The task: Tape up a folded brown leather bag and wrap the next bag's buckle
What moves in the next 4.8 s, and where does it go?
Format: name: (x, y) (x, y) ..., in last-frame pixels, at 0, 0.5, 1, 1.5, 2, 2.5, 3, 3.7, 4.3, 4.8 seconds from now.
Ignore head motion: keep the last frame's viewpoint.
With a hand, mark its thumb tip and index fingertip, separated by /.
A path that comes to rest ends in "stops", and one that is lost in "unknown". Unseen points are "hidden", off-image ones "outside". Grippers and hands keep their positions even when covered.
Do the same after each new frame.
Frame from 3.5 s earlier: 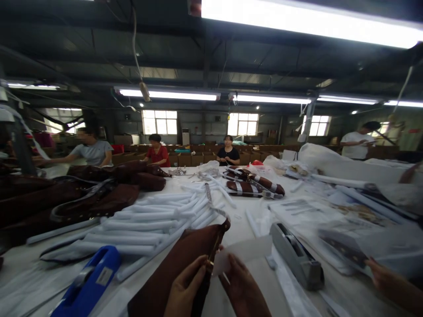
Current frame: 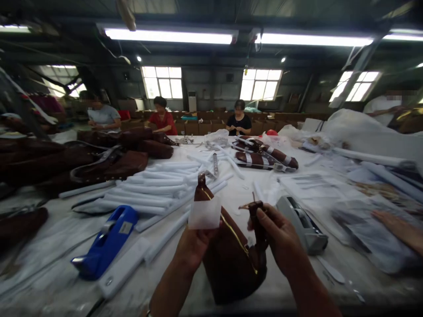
brown leather bag with gold zipper and buckle: (228, 254) (225, 257) (225, 259) (228, 254) (224, 256) (225, 263) (228, 263) (228, 256) (233, 253) (230, 255)
small white wrapping paper: (205, 214) (217, 230) (214, 222) (220, 235) (211, 224) (205, 209) (216, 204) (211, 205) (219, 201) (225, 206)
left hand: (208, 215)/(207, 209) (211, 215)/(212, 213) (216, 211)/(215, 209) (220, 236)/(221, 233) (212, 220)/(212, 216) (211, 206)/(208, 203) (222, 203)/(218, 198) (210, 200)/(209, 201) (225, 205)/(222, 204) (232, 212)/(232, 205)
right hand: (256, 211)/(249, 211) (254, 214)/(245, 218) (239, 228)/(228, 229) (242, 216)/(236, 210) (238, 218)/(230, 209) (233, 228)/(234, 212) (227, 231)/(232, 207) (234, 225)/(236, 219) (235, 218)/(241, 211) (235, 219)/(242, 209)

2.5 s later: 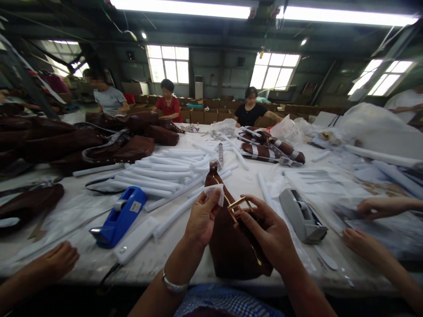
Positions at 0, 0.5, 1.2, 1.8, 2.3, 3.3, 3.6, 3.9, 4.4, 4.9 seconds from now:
brown leather bag with gold zipper and buckle: (233, 242) (235, 243) (235, 237) (240, 235) (237, 236) (247, 242) (249, 241) (247, 238) (247, 237) (251, 234)
small white wrapping paper: (214, 194) (225, 190) (220, 191) (229, 187) (234, 193) (243, 193) (247, 195) stops
left hand: (221, 191)/(217, 189) (231, 190)/(227, 185) (220, 187)/(218, 187) (235, 192)/(231, 190) (241, 198)/(241, 192) (252, 206)/(249, 194) (250, 212)/(230, 186) (240, 207)/(238, 200) (242, 211)/(245, 205) (242, 214)/(249, 210)
right hand: (242, 213)/(243, 198) (235, 215)/(240, 194) (242, 211)/(244, 205) (243, 204)/(249, 199) (244, 205)/(250, 197) (257, 214)/(257, 195) (258, 212)/(258, 200) (259, 211)/(259, 200) (259, 211)/(260, 200) (258, 209)/(262, 198)

